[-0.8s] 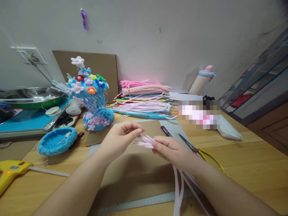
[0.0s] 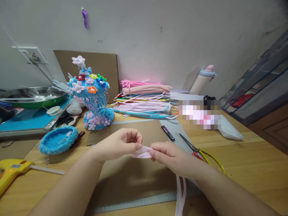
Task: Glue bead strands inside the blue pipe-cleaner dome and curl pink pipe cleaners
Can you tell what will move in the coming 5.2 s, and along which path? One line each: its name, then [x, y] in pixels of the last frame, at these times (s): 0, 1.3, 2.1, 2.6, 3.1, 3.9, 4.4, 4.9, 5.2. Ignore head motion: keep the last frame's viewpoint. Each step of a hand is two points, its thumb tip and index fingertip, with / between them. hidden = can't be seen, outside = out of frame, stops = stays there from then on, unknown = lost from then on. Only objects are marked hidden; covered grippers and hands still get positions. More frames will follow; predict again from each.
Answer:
bunch of pale pink pipe cleaners: [146, 152] [145, 171] [145, 172] [149, 172] [146, 171] [142, 158] [142, 153] [142, 150] [143, 152]
left hand: [145, 147]/[140, 147] [135, 160]/[132, 165] [132, 160]/[132, 168] [128, 152]/[126, 159] [138, 161]/[139, 163] [139, 151]/[137, 155] [124, 140]/[123, 142] [137, 149]/[135, 151] [138, 153]/[135, 153]
right hand: [149, 151]/[155, 162] [146, 169]/[156, 180] [147, 170]/[157, 181] [150, 171]/[160, 181] [148, 169]/[158, 181] [141, 156]/[149, 168] [143, 152]/[150, 163] [143, 151]/[147, 162] [141, 154]/[143, 163]

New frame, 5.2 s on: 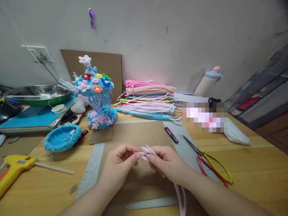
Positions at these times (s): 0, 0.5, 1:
left hand: [142, 153]/[139, 153] [143, 154]/[141, 154] [143, 156]/[140, 159]
right hand: [145, 154]/[146, 165] [147, 157]/[148, 169] [146, 160]/[148, 175]

